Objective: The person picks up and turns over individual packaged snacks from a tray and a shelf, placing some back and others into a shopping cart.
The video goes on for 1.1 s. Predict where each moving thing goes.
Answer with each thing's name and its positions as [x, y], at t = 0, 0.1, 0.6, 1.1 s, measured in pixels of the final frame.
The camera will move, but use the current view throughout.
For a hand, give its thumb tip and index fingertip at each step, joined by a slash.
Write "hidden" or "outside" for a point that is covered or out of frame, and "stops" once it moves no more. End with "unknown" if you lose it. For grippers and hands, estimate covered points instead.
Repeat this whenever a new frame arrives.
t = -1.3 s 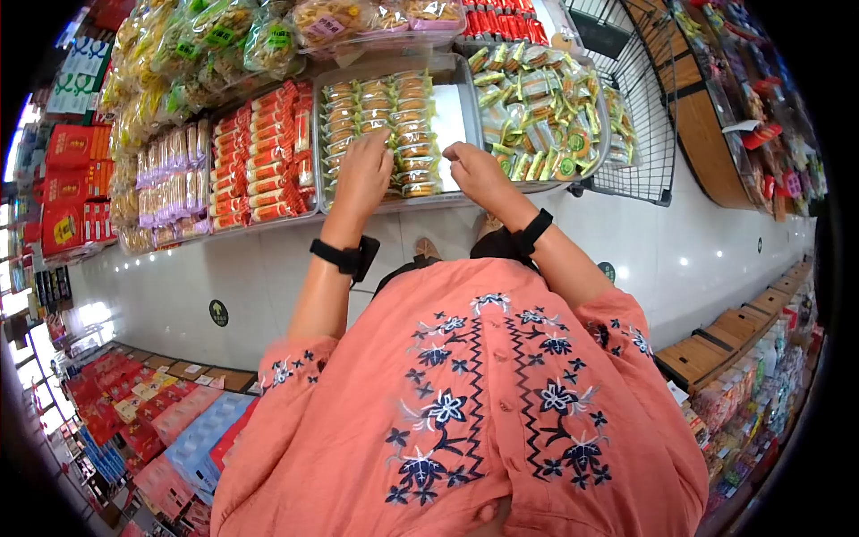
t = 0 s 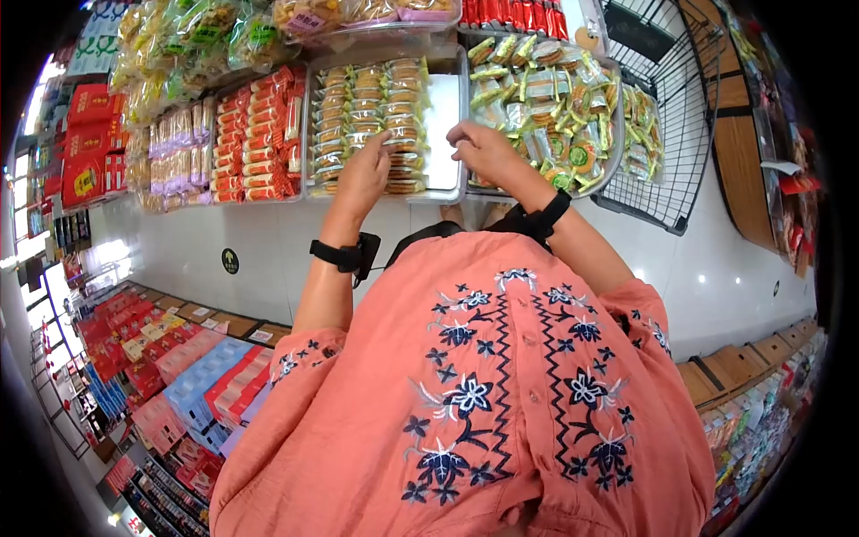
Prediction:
left hand: [388, 155]/[388, 135] [386, 159]/[389, 142] [362, 146]/[365, 135] [339, 122]/[338, 103]
right hand: [461, 147]/[452, 143] [461, 142]/[450, 140] [461, 140]/[451, 138] [448, 130]/[444, 129]

